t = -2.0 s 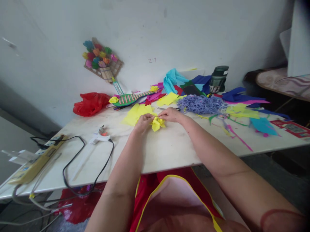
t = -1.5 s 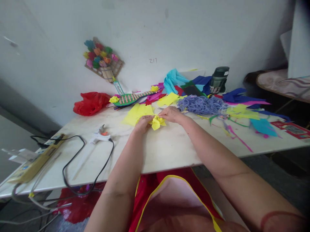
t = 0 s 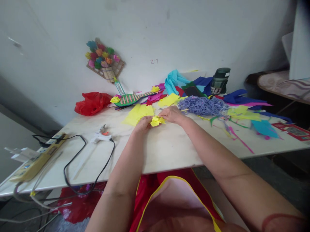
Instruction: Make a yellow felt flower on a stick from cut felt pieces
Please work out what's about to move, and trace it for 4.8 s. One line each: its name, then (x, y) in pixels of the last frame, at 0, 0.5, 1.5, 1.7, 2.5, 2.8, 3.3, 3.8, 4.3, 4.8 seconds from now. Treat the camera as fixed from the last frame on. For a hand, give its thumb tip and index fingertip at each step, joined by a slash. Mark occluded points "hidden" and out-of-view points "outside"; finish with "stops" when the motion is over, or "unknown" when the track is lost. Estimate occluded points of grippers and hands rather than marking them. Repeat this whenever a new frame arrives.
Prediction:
yellow felt flower: (156, 121) (159, 122) (160, 121) (159, 121) (158, 118) (157, 116) (154, 114) (151, 113) (153, 114) (156, 114)
thin wooden stick: (171, 113) (167, 116) (168, 114) (168, 114) (167, 112) (168, 111) (170, 111) (176, 109) (167, 107) (159, 111)
left hand: (157, 118)/(158, 118) (156, 118)/(156, 119) (157, 122)/(156, 117) (157, 121)/(155, 117) (156, 118)/(153, 114) (155, 117)/(152, 113) (152, 115)/(149, 112) (150, 114)/(146, 112) (151, 115)/(147, 112) (156, 116)/(151, 113)
right hand: (160, 116)/(157, 117) (163, 117)/(159, 117) (160, 116)/(160, 117) (160, 116)/(158, 116) (160, 114)/(158, 112) (161, 112)/(161, 112) (163, 111)/(163, 111) (169, 109)/(167, 110) (163, 110)/(164, 111) (159, 113)/(160, 110)

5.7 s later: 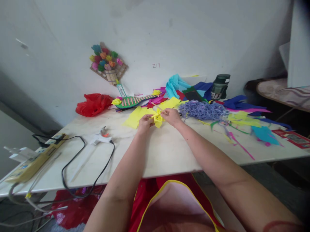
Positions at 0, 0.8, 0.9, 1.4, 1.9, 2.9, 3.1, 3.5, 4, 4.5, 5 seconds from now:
yellow felt flower: (158, 118) (158, 118) (158, 118) (158, 118) (159, 117) (158, 125) (159, 125) stops
thin wooden stick: (160, 110) (161, 110) (161, 110) (160, 114) (165, 105) (163, 111) (163, 111) (163, 110) (163, 111) (163, 112) (164, 110)
right hand: (161, 114)/(161, 116) (162, 114)/(162, 117) (162, 115)/(163, 117) (161, 117)/(161, 117) (165, 111)/(165, 113) (161, 118)/(168, 118) (161, 117)/(167, 118) stops

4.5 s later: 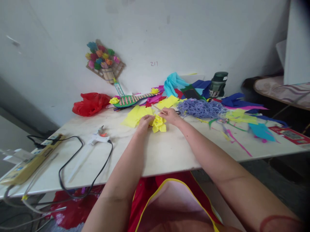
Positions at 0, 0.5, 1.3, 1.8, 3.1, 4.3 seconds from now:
thin wooden stick: (161, 111) (162, 109) (163, 108) (164, 109) (159, 114) (157, 117)

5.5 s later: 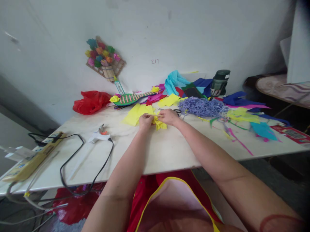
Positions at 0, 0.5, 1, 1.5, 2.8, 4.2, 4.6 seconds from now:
thin wooden stick: (157, 115) (158, 114) (158, 114) (157, 115) (161, 110) stops
left hand: (153, 117)/(153, 117) (153, 117)/(152, 117) (153, 117)/(153, 117) (153, 117)/(152, 116) (160, 116)/(157, 117) (161, 116)/(157, 118) (163, 117)/(158, 118)
right hand: (159, 118)/(158, 117) (160, 117)/(159, 118) (160, 118)/(159, 117) (158, 116)/(157, 116) (161, 114)/(161, 113) (161, 116)/(165, 119) (162, 116)/(166, 117)

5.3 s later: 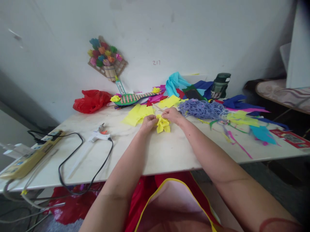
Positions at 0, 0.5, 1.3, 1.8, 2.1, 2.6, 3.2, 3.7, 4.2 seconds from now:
thin wooden stick: (162, 111) (162, 111) (166, 116) (166, 117) (166, 117) (164, 117) (172, 116) stops
right hand: (163, 116)/(164, 118) (162, 116)/(163, 117) (160, 118)/(156, 118) (161, 119)/(157, 118) (160, 119)/(157, 118) (160, 119)/(157, 119) (161, 119)/(157, 120) (162, 119)/(157, 119) (160, 118)/(159, 120)

